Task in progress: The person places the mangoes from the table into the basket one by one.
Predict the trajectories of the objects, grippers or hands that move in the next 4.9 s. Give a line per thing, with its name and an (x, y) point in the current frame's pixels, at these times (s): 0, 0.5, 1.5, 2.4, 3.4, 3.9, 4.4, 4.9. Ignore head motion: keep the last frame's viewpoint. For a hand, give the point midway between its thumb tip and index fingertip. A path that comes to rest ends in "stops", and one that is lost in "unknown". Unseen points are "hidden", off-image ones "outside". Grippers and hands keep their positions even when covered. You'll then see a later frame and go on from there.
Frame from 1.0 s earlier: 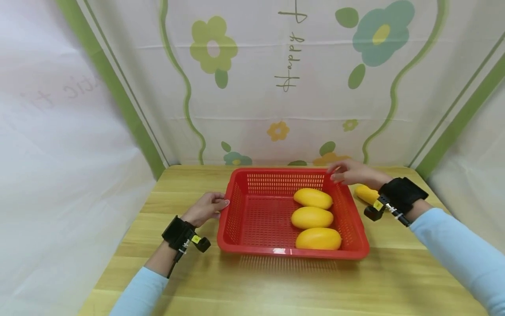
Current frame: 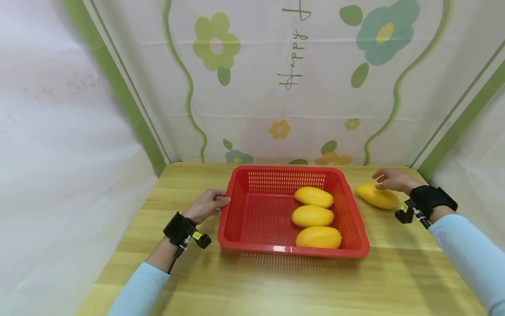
yellow mango: (378, 197) (378, 197) (375, 197) (368, 189) (351, 184) (343, 183) (330, 186) (312, 193)
right hand: (378, 183) (377, 188) (375, 192) (372, 186) (354, 181) (345, 179) (332, 181) (314, 189)

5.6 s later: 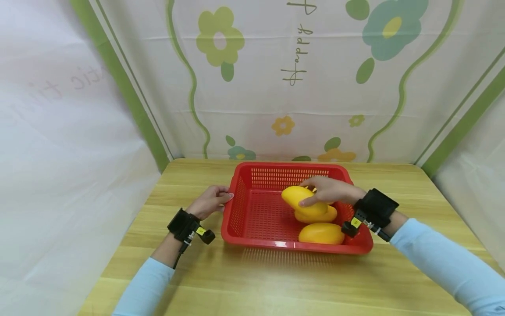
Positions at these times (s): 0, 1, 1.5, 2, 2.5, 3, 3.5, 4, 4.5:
yellow mango: (305, 201) (284, 214) (281, 222) (280, 228) stops
right hand: (300, 198) (278, 211) (274, 220) (274, 228) (275, 228) (277, 221) (285, 212) (304, 199) (331, 190)

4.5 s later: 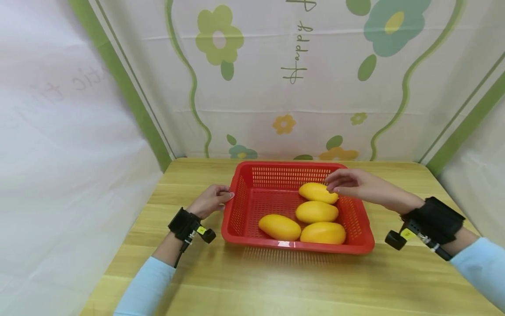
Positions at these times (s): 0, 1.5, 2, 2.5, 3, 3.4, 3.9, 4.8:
yellow mango: hidden hidden hidden (374, 225) (376, 219) (378, 216) (380, 209) (382, 203)
right hand: (331, 190) (367, 221) (363, 227) (368, 218) (370, 212) (373, 208) (379, 205) (381, 199)

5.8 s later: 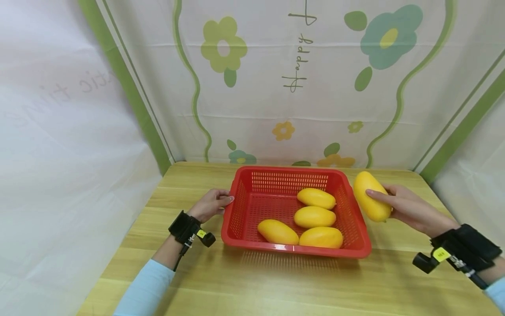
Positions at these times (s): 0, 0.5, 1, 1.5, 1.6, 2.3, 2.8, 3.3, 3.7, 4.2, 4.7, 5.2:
yellow mango: (372, 197) (362, 188) (351, 186) (343, 189) (340, 189) (327, 187) (316, 189) (305, 193) (296, 194) (286, 199) (278, 206) (277, 213)
right hand: (369, 192) (358, 185) (347, 184) (338, 185) (336, 185) (323, 183) (309, 187) (301, 191) (291, 193) (280, 196) (273, 202) (271, 208)

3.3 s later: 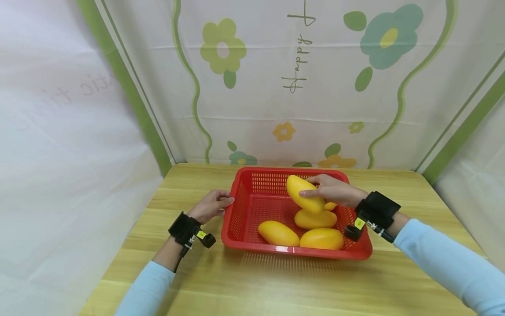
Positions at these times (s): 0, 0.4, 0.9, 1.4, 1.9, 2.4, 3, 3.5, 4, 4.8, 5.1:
yellow mango: (305, 194) (296, 196) (286, 200) (278, 207) (277, 214) (276, 216) (279, 212) stops
right hand: (301, 192) (291, 194) (280, 197) (273, 203) (271, 209) (272, 211) (281, 202) (305, 192) (339, 177) (354, 187) (349, 193)

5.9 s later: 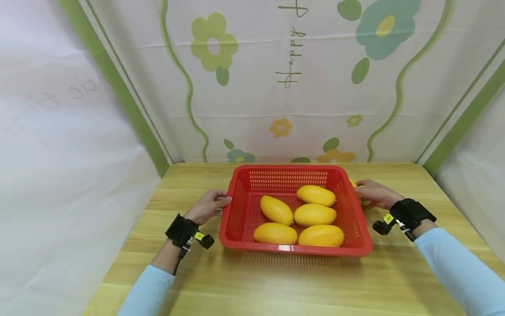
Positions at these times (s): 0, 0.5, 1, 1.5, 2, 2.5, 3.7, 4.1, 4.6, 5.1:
yellow mango: (357, 191) (361, 194) (369, 192) (370, 190) (370, 185) (358, 179) (323, 178) (313, 180) (297, 184) hidden
right hand: (353, 189) (360, 186) (362, 185) (363, 181) (366, 174) (354, 168) (313, 171) (305, 173) (290, 178) unknown

